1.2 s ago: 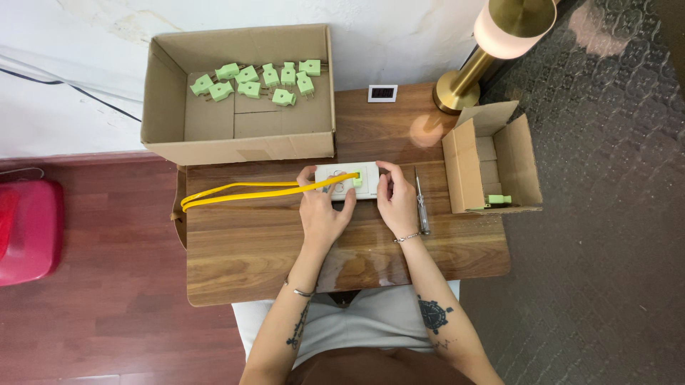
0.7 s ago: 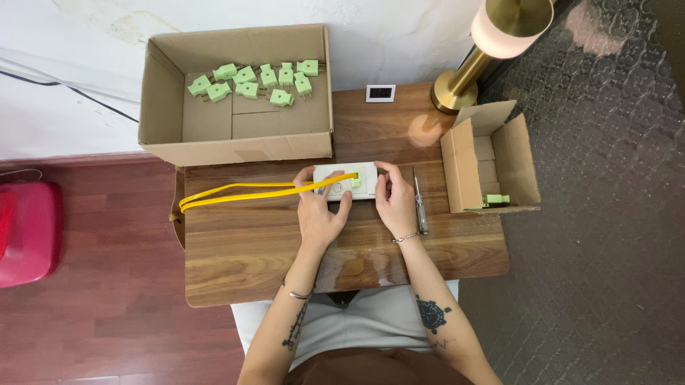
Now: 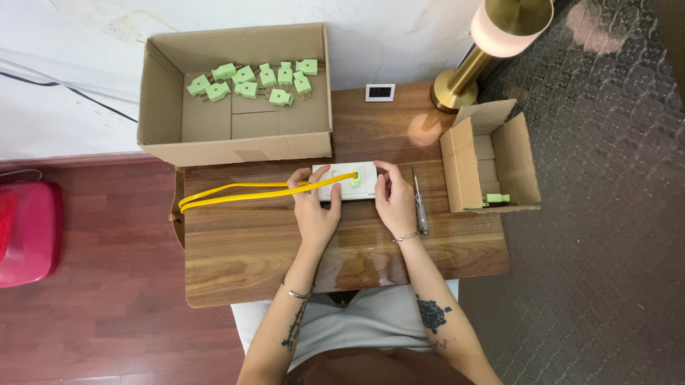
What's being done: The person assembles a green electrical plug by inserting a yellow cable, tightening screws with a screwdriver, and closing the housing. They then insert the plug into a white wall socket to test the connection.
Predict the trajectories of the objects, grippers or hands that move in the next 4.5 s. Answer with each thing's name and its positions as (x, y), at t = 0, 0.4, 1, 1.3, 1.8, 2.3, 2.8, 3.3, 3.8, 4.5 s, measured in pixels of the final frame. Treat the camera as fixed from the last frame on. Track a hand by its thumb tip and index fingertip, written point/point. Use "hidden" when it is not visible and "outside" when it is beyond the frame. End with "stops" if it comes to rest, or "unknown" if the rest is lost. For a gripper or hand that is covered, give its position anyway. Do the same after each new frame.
left hand: (338, 187)/(328, 167) (339, 186)/(326, 164) (341, 186)/(328, 163) (340, 187)/(328, 164) (352, 191)/(330, 166) (358, 194)/(332, 164) stops

